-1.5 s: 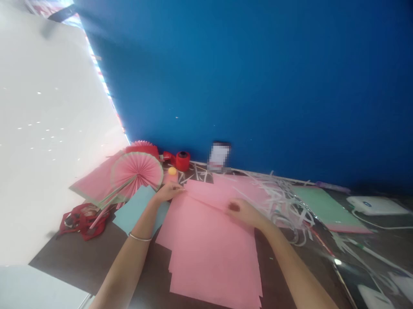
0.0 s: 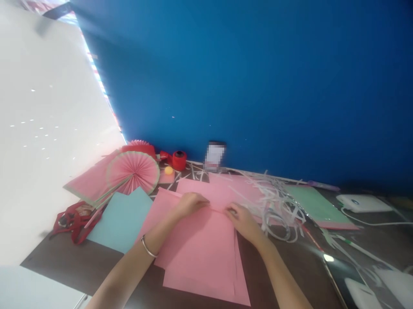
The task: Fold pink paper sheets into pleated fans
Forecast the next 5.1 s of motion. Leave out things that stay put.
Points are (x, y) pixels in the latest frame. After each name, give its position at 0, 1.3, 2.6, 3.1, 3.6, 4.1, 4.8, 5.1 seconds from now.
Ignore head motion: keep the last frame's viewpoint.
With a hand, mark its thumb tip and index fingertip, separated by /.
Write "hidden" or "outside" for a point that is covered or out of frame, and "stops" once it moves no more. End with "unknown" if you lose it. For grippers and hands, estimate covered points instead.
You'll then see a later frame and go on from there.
pink paper sheet with green edges: (192, 235) (193, 235) (193, 235) (196, 236) (202, 234) (206, 232) (205, 236) (204, 237)
left hand: (208, 205)/(210, 205) (207, 205)/(210, 208) (213, 212)/(214, 215) (204, 205)/(198, 208) (190, 197)/(180, 199) (182, 193)/(180, 193) (220, 223)/(214, 201) (216, 221)/(214, 201)
right hand: (225, 210)/(224, 212) (228, 209)/(232, 215) (223, 215)/(222, 221) (233, 213)/(231, 213) (240, 212)/(236, 210) (245, 211)/(241, 210) (238, 210)/(235, 211) (224, 216)/(217, 206)

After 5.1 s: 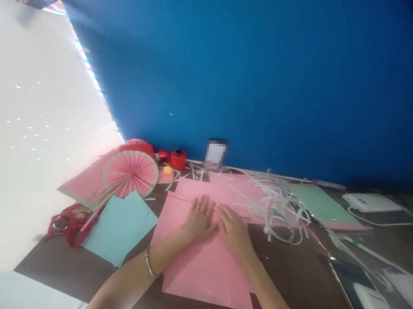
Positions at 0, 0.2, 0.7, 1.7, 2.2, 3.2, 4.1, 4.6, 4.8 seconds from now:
pink paper sheet with green edges: (204, 239) (204, 240) (204, 238) (204, 240) (213, 236) (208, 231) stops
left hand: (216, 222)/(214, 201) (214, 222)/(212, 201) (195, 207)/(185, 189) (186, 200)/(186, 191) (181, 192)/(176, 180) (175, 188)/(175, 186) (175, 185)/(176, 182) (178, 189)/(175, 187) (177, 188)/(174, 189)
right hand: (224, 217)/(217, 206) (215, 220)/(213, 206) (214, 223)/(213, 207) (238, 215)/(239, 217) (249, 211)/(253, 211) (250, 210)/(252, 207) (247, 211)/(247, 210) stops

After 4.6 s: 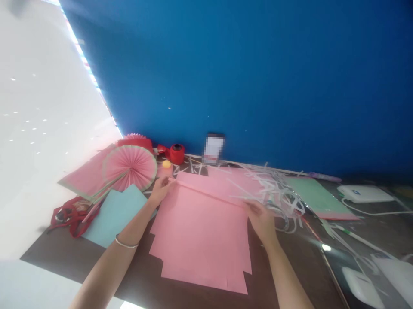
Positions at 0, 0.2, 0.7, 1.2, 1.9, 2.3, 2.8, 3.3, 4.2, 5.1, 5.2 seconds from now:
pink paper sheet with green edges: (205, 223) (206, 223) (211, 228) (211, 229) (210, 227) (209, 226) (207, 227) (205, 226) (214, 209) (205, 192) (206, 189)
left hand: (177, 181)/(174, 180) (177, 181)/(174, 182) (183, 187)/(181, 186) (182, 187)/(181, 181) (182, 187)/(182, 182) (182, 185)/(182, 184) (180, 182)/(181, 184) (178, 181)/(179, 182) (176, 177)/(179, 177) (170, 200)/(177, 202) (171, 197)/(177, 197)
right hand: (244, 203)/(243, 204) (244, 204)/(243, 203) (213, 200)/(209, 192) (188, 190)/(185, 190) (186, 187)/(184, 189) (185, 186)/(184, 185) (189, 189)/(188, 192) (222, 201)/(223, 209) (263, 194)/(256, 195) (240, 207)/(233, 203) (240, 210)/(236, 201)

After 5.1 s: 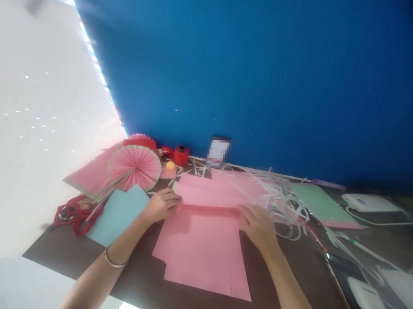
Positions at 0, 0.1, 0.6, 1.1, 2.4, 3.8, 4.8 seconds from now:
pink paper sheet with green edges: (210, 196) (211, 192) (217, 203) (214, 197) (215, 196) (210, 196) (209, 195)
left hand: (175, 202)/(181, 204) (176, 199)/(182, 199) (181, 217)/(182, 220) (174, 209)/(181, 211) (182, 202)/(176, 206) (188, 216)/(199, 207) (186, 215)/(198, 207)
right hand: (245, 212)/(238, 207) (245, 215)/(241, 205) (264, 223)/(253, 207) (227, 221)/(221, 216) (225, 213)/(234, 221) (242, 227)/(243, 222) (251, 225)/(240, 219)

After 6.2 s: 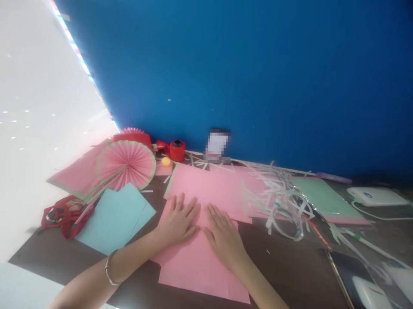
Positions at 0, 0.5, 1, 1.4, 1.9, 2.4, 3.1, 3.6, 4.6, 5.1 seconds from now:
left hand: (197, 227)/(201, 206) (197, 227)/(201, 206) (186, 211)/(194, 205) (193, 225)/(203, 215) (197, 227)/(202, 214) (195, 226)/(205, 216) (218, 239)/(215, 213) (220, 244)/(218, 214) (168, 206)/(165, 209) (161, 198)/(158, 201)
right hand: (206, 227)/(206, 206) (241, 234)/(240, 212) (237, 221)/(238, 223) (237, 219)/(238, 223) (231, 220)/(234, 222) (231, 217)/(233, 222) (231, 217)/(232, 219) (224, 232)/(215, 219) (241, 231)/(237, 224) (241, 230)/(237, 225)

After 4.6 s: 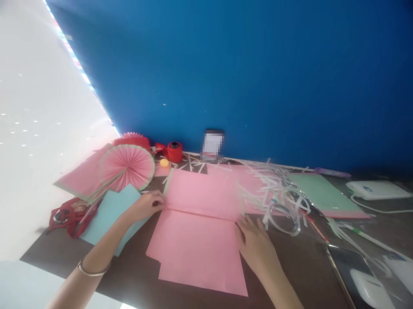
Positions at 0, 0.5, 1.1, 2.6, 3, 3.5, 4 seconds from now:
left hand: (166, 204)/(164, 208) (159, 197)/(157, 201) (164, 204)/(165, 203) (161, 207)/(172, 203) (173, 219)/(180, 205) (185, 231)/(187, 210) (177, 220)/(186, 208)
right hand: (237, 227)/(235, 221) (237, 226)/(234, 222) (187, 211)/(182, 208) (231, 226)/(214, 220) (189, 231)/(193, 209) (194, 236)/(198, 215) (201, 216)/(193, 215)

